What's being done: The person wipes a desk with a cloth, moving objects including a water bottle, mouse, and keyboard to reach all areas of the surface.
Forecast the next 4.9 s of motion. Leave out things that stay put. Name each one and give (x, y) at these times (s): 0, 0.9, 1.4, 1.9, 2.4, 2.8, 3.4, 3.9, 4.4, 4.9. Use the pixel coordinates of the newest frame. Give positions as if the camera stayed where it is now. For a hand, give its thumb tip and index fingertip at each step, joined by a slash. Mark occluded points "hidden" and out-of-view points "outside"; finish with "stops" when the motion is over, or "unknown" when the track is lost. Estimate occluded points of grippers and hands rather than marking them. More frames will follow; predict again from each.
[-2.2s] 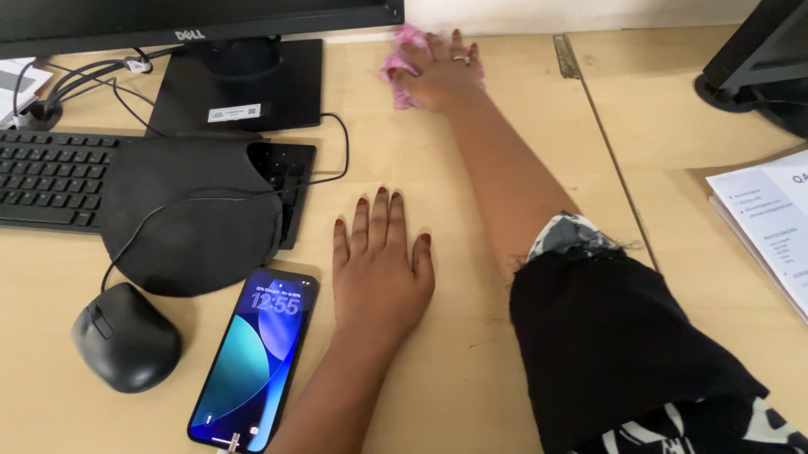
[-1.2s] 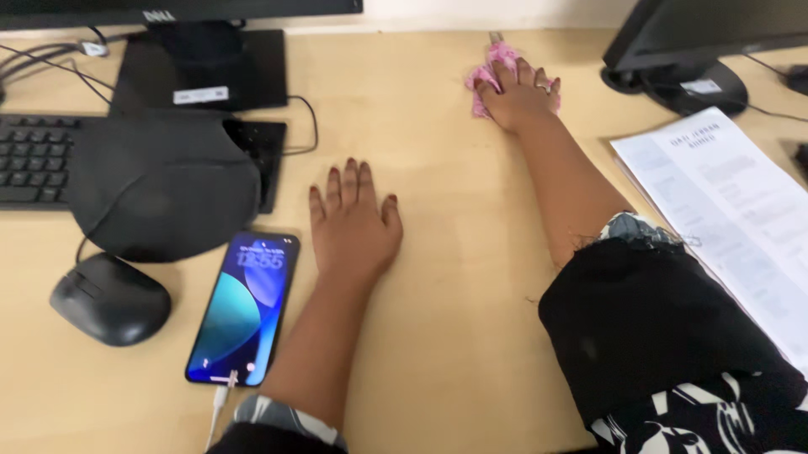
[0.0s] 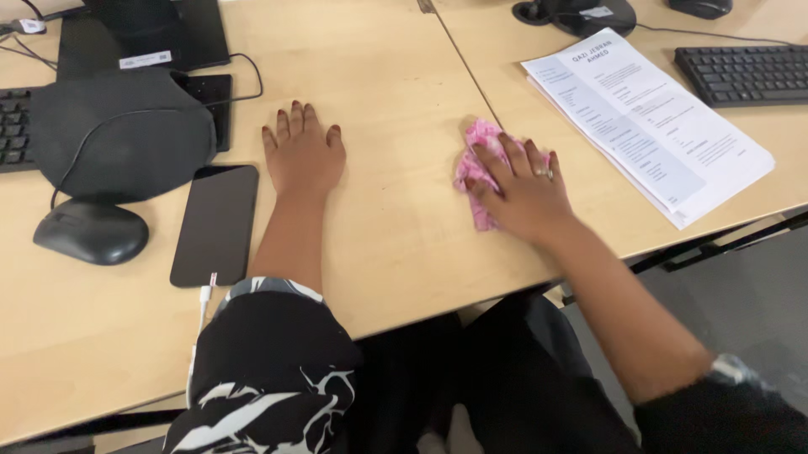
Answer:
pink patterned cloth: (487, 172) (385, 212) (352, 283) (465, 249) (333, 285) (507, 241) (413, 177) (435, 186) (357, 140) (355, 141)
smartphone with white charging cable: (216, 224) (216, 224) (216, 224) (216, 224) (216, 224) (216, 224) (216, 224) (183, 205) (179, 202) (188, 209)
left hand: (332, 130)/(304, 106) (296, 106)/(302, 128) (269, 109)/(271, 105) (282, 113)/(283, 110) (288, 116)/(286, 114) (296, 116)/(287, 114) (249, 164)/(198, 134) (241, 190)/(191, 176) (215, 173)/(161, 161) (201, 139)/(133, 136)
right hand: (473, 190)/(479, 143) (365, 224)/(367, 173) (371, 319)/(329, 288) (464, 298)/(438, 240) (343, 334)/(304, 280) (507, 287)/(488, 226) (392, 198)/(390, 148) (424, 205)/(411, 162) (339, 158)/(341, 113) (334, 159)/(338, 116)

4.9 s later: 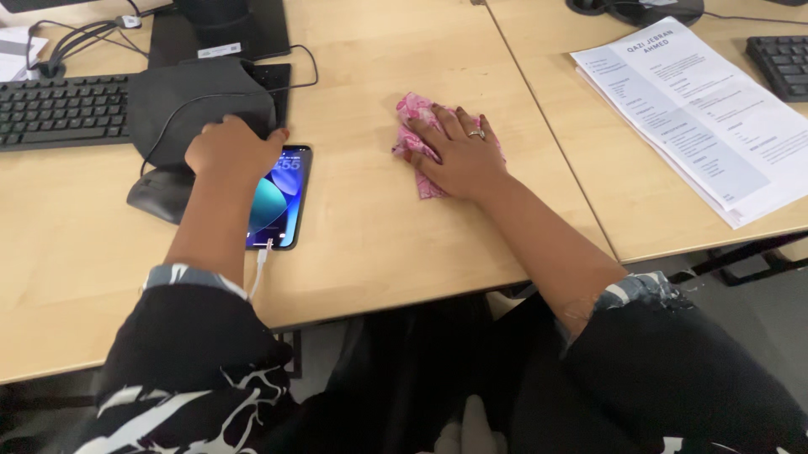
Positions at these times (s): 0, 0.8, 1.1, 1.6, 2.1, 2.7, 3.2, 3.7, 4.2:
pink patterned cloth: (429, 141) (433, 140) (437, 136) (446, 122) (445, 128) (495, 139) (519, 128) (411, 120) (395, 168)
smartphone with white charging cable: (276, 197) (276, 197) (276, 197) (276, 197) (276, 197) (276, 197) (334, 223) (455, 242) (515, 230)
black wired mouse: (162, 194) (162, 194) (162, 194) (162, 194) (157, 199) (199, 215) (194, 226) (194, 226) (264, 205)
left hand: (287, 135)/(228, 129) (288, 99)/(261, 116) (267, 111)/(253, 116) (183, 127)/(172, 120) (165, 183)/(129, 174) (223, 207)/(182, 184) (338, 227)/(320, 220) (476, 238)/(434, 205) (325, 220)/(307, 156)
right hand: (409, 158)/(414, 116) (411, 157)/(415, 118) (413, 149)/(421, 111) (424, 135)/(434, 98) (430, 139)/(435, 104) (479, 154)/(485, 116) (515, 142)/(516, 112) (418, 160)/(409, 133) (360, 183)/(380, 137)

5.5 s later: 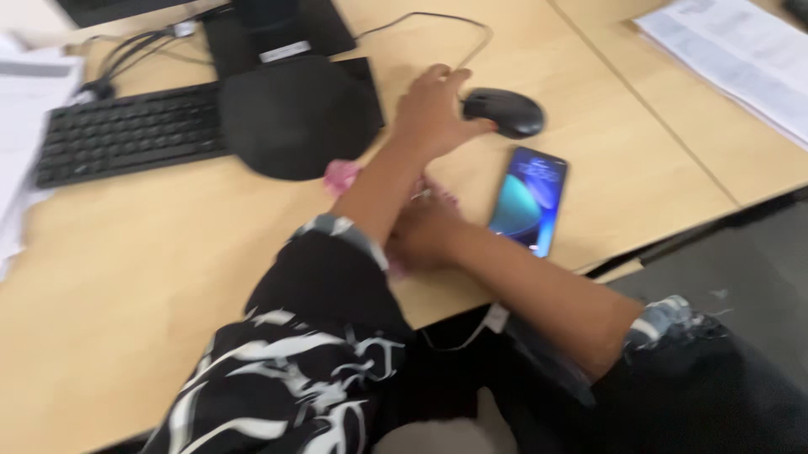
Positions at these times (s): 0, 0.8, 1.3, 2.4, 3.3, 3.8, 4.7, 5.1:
pink patterned cloth: (385, 202) (359, 250) (430, 174) (384, 148) (354, 259) (225, 255) (248, 246) (292, 226)
black wired mouse: (502, 112) (538, 122) stops
round black mouse pad: (300, 117) (300, 117) (293, 101) (337, 76) (346, 111) stops
left hand: (489, 129)/(464, 71) (321, 140)/(314, 147) (330, 125)/(320, 113) (329, 119)/(329, 93) (380, 226)/(341, 189) (251, 219)/(224, 190) (275, 218)/(248, 186) (319, 197)/(295, 161)
right hand: (379, 250)/(367, 205) (348, 286)/(334, 235) (402, 197)/(410, 144) (372, 158)/(370, 123) (384, 171)/(381, 151) (379, 198)/(376, 169) (366, 205)/(357, 181) (348, 163)/(343, 137)

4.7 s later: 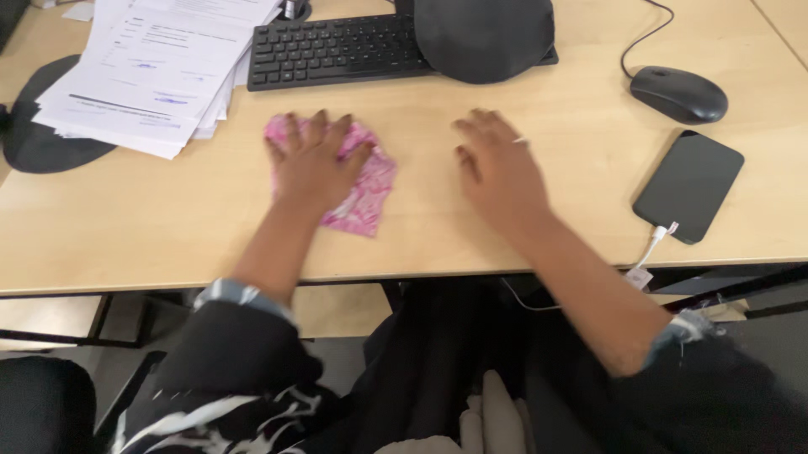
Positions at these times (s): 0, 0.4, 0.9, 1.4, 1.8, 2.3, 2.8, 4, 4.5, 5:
pink patterned cloth: (336, 174) (379, 164) (330, 155) (349, 196) (386, 132) (269, 170) (157, 227) (436, 217) (366, 173) (417, 192)
left hand: (368, 151)/(346, 116) (414, 138)/(395, 100) (361, 136)/(340, 103) (376, 190)/(352, 141) (415, 121)/(389, 80) (296, 159)/(269, 122) (186, 207)/(148, 174) (258, 168)/(268, 142) (272, 118)/(270, 103) (272, 124)/(269, 107)
right hand: (463, 153)/(459, 127) (446, 112)/(445, 86) (451, 110)/(453, 86) (450, 110)/(454, 83) (453, 115)/(456, 89) (454, 115)/(458, 89) (453, 116)/(456, 88) (411, 218)/(396, 173) (330, 164)/(340, 123) (381, 202)/(371, 167)

